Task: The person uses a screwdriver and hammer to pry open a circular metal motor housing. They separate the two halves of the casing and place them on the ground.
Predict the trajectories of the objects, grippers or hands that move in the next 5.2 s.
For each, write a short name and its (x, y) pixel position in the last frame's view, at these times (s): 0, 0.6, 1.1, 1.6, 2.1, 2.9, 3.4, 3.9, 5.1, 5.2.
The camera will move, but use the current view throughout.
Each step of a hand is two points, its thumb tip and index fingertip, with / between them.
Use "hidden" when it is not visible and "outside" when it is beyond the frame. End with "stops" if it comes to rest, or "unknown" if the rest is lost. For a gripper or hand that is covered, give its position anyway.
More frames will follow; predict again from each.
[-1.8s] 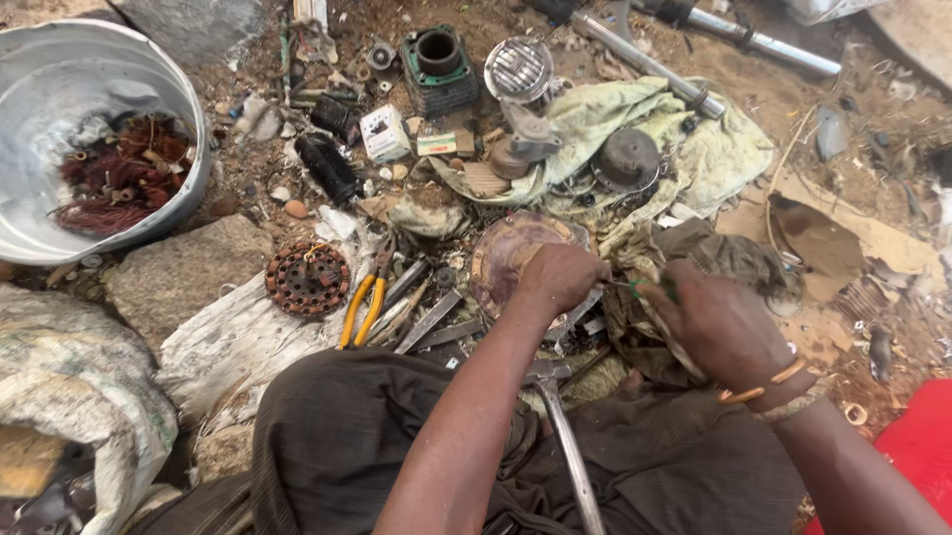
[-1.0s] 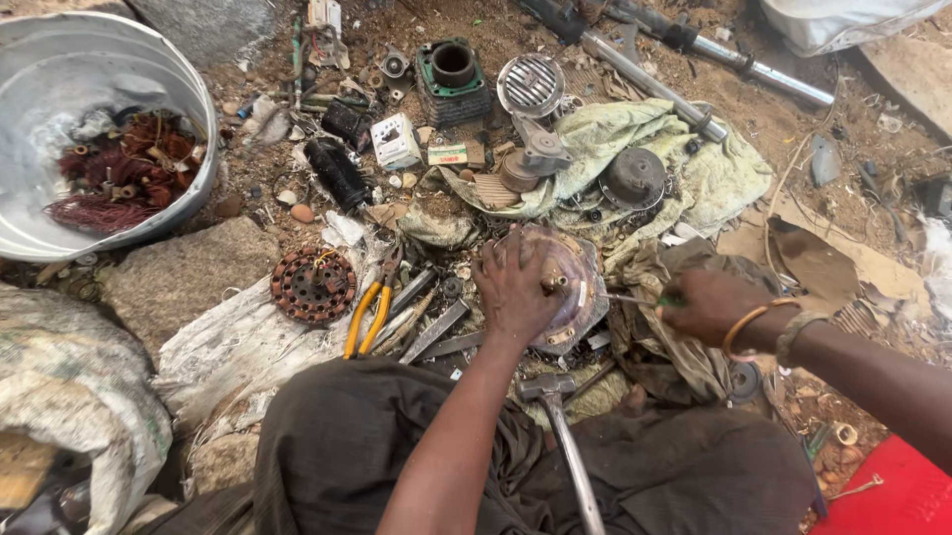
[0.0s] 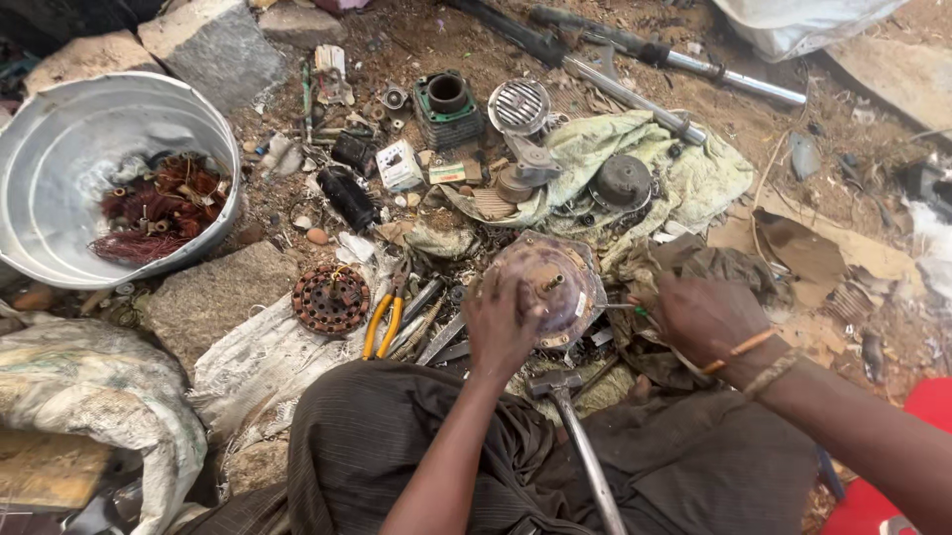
round purple metal motor housing: (541, 288) (537, 294) (533, 295) (520, 294) (524, 293) (538, 289) (546, 287) stops
green-handled screwdriver: (634, 308) (710, 340) (717, 317) (700, 315) (699, 317) (677, 326) (611, 268) (621, 351) (593, 339) (592, 340)
left hand: (536, 318)/(515, 279) (488, 323)/(469, 308) (557, 334)/(566, 329) (561, 314)/(573, 307) (573, 308)/(574, 302) (484, 298)/(485, 311) (515, 322)/(499, 338) (547, 345)/(586, 334) (537, 349)/(574, 333) (535, 352)/(575, 333)
right hand: (648, 311)/(685, 319) (744, 358)/(721, 353) (728, 358)/(708, 346) (715, 353)/(697, 342) (714, 354)/(696, 344) (659, 369)/(654, 375) (605, 314)/(610, 304) (641, 366)/(659, 346) (608, 357)/(624, 345) (599, 356)/(614, 346)

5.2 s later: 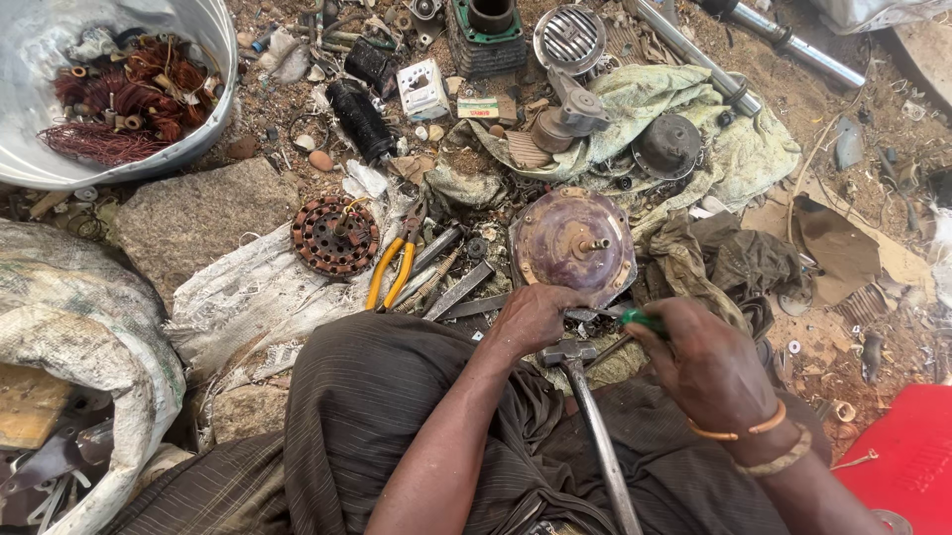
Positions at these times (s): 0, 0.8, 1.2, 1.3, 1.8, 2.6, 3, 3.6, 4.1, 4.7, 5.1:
round purple metal motor housing: (573, 248) (574, 245) (574, 253) (573, 252) (573, 251) (566, 248) (558, 246) (546, 244) stops
green-handled screwdriver: (625, 315) (646, 306) (664, 309) (662, 313) (665, 297) (672, 280) (669, 295) (716, 352) (719, 360) (728, 362) (730, 356)
left hand: (547, 317)/(591, 303) (528, 216)/(518, 201) (526, 226)/(513, 219) (526, 223)/(512, 217) (524, 230)/(511, 213) (500, 220)/(494, 236) (574, 290)/(587, 284) (560, 289)/(579, 266) (561, 297)/(589, 268) (571, 288)/(592, 264) (569, 294)/(591, 271)
right hand: (631, 332)/(647, 324) (672, 343)/(660, 307) (677, 317)/(683, 316) (667, 318)/(676, 318) (686, 304)/(710, 311) (675, 292)/(699, 268) (695, 324)/(681, 302) (747, 394)/(755, 379) (753, 400)/(762, 391) (761, 401)/(771, 395) (763, 401)/(773, 393)

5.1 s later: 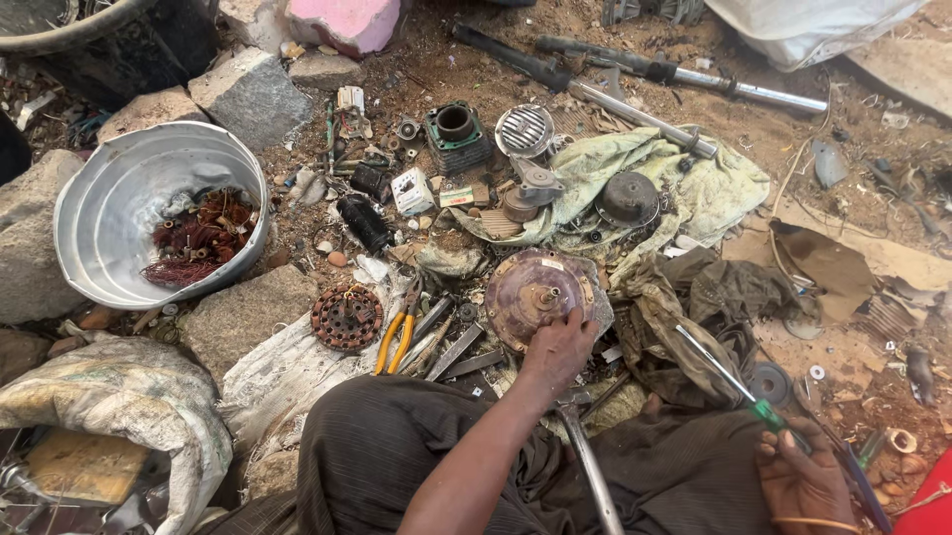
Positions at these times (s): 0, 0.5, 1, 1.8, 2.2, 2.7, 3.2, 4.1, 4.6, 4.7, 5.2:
round purple metal motor housing: (538, 299) (541, 300) (546, 303) (546, 303) (542, 302) (542, 305) (542, 302) (557, 304) stops
green-handled screwdriver: (741, 389) (745, 387) (746, 391) (745, 386) (735, 388) (742, 390) (733, 395) (697, 355) (659, 317) (658, 314) (647, 310)
left hand: (567, 345)/(585, 321) (576, 337)/(577, 321) (468, 329)/(471, 331) (525, 366)/(530, 352) (567, 356)/(575, 348) (14, 515)/outside (498, 282)/(489, 275) (594, 319)/(593, 284) (622, 310)/(614, 324) stops
right hand: (785, 433)/(794, 424) (789, 426)/(795, 419) (791, 431)/(799, 423) (788, 426)/(797, 418) (779, 429)/(788, 420) (783, 436)/(792, 427) (778, 434)/(786, 420) (725, 373)/(752, 359) (663, 320)/(692, 303) (660, 319)/(689, 299) (638, 304)/(666, 301)

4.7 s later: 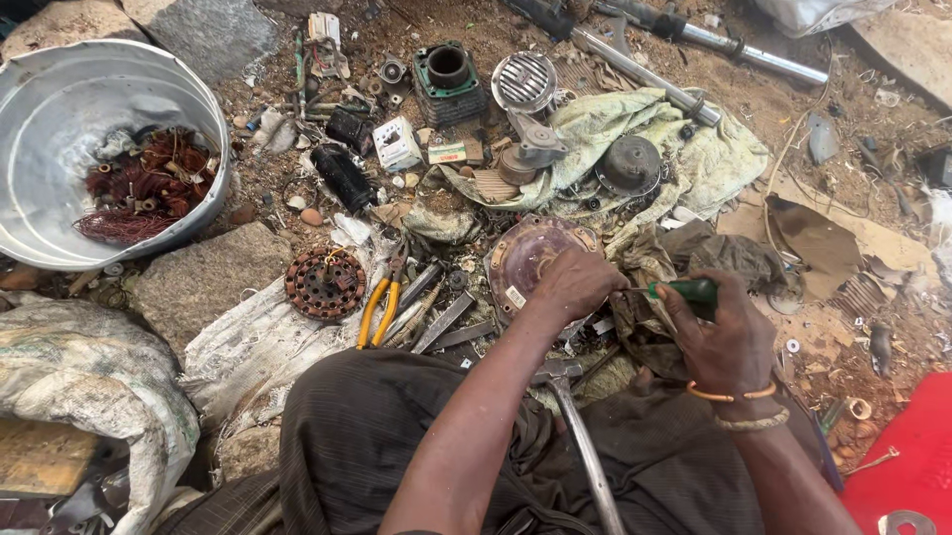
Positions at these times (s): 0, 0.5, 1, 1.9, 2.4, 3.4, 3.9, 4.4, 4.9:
green-handled screwdriver: (662, 290) (651, 285) (625, 283) (651, 297) (659, 306) (660, 310) (655, 321) (673, 316) (635, 307)
left hand: (620, 278)/(616, 290) (618, 285)/(609, 293) (583, 267)/(587, 250) (583, 269)/(589, 252) (586, 277)/(594, 264) (587, 278)/(592, 273) (590, 278)/(589, 271) (584, 303)/(586, 287) (580, 272)/(587, 252)
right hand: (664, 295)/(696, 276) (643, 279)/(671, 276) (676, 257)/(653, 274) (665, 300)/(685, 308) (688, 320)/(693, 303) (691, 330)/(665, 295) (664, 326)/(671, 325) (708, 351)/(671, 322) (662, 329)/(667, 301)

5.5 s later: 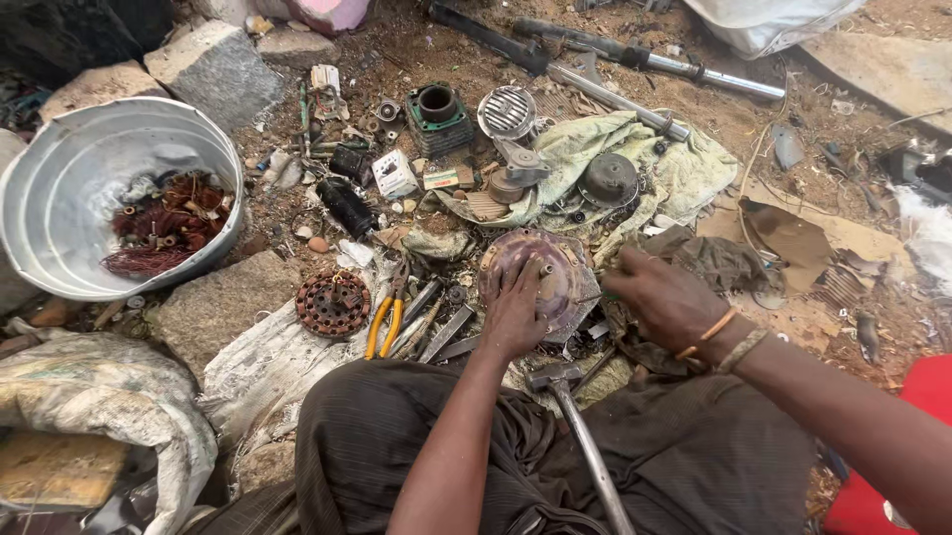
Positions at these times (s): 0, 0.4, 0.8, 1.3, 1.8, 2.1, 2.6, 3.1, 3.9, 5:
green-handled screwdriver: (607, 294) (601, 297) (684, 348) (698, 365) (723, 343) (725, 337) (723, 358) (686, 357) (654, 328) (629, 313)
left hand: (546, 315)/(537, 255) (529, 314)/(525, 264) (564, 306)/(569, 303) (557, 303)/(556, 281) (336, 378)/(322, 392) (71, 445)/outside (549, 302)/(527, 234) (566, 311)/(550, 282) (554, 341)/(589, 313) (500, 300)/(484, 285)
right hand: (605, 295)/(615, 294) (623, 299)/(645, 300) (734, 379)/(731, 361) (746, 379)/(728, 363) (765, 377)/(747, 364) (756, 364)/(742, 357) (770, 379)/(754, 373) (731, 380)/(730, 374) (667, 332)/(680, 326) (638, 314)/(634, 302)

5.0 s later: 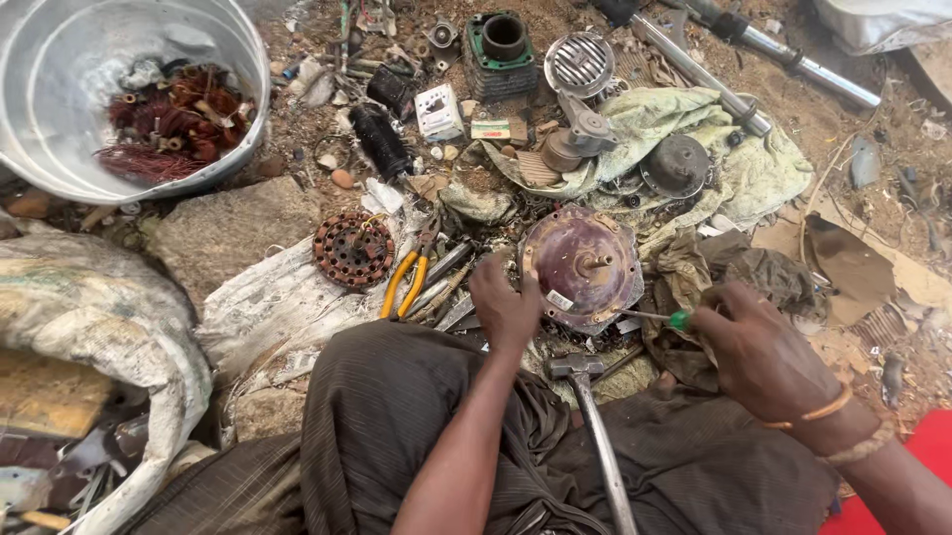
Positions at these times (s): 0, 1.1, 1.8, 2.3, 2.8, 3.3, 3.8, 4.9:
green-handled screwdriver: (672, 318) (717, 360) (698, 348) (700, 334) stops
left hand: (530, 275)/(515, 255) (589, 313)/(613, 305) (585, 316)/(596, 307) (581, 318)/(590, 309) (592, 319)/(591, 312) (584, 318)/(591, 304) (599, 319)/(593, 308) (603, 317)/(592, 310)
right hand: (694, 327)/(690, 312) (751, 401)/(779, 391) (725, 362)/(754, 359) (607, 324)/(606, 297) (610, 312)/(614, 295) (611, 317)/(610, 294) stops

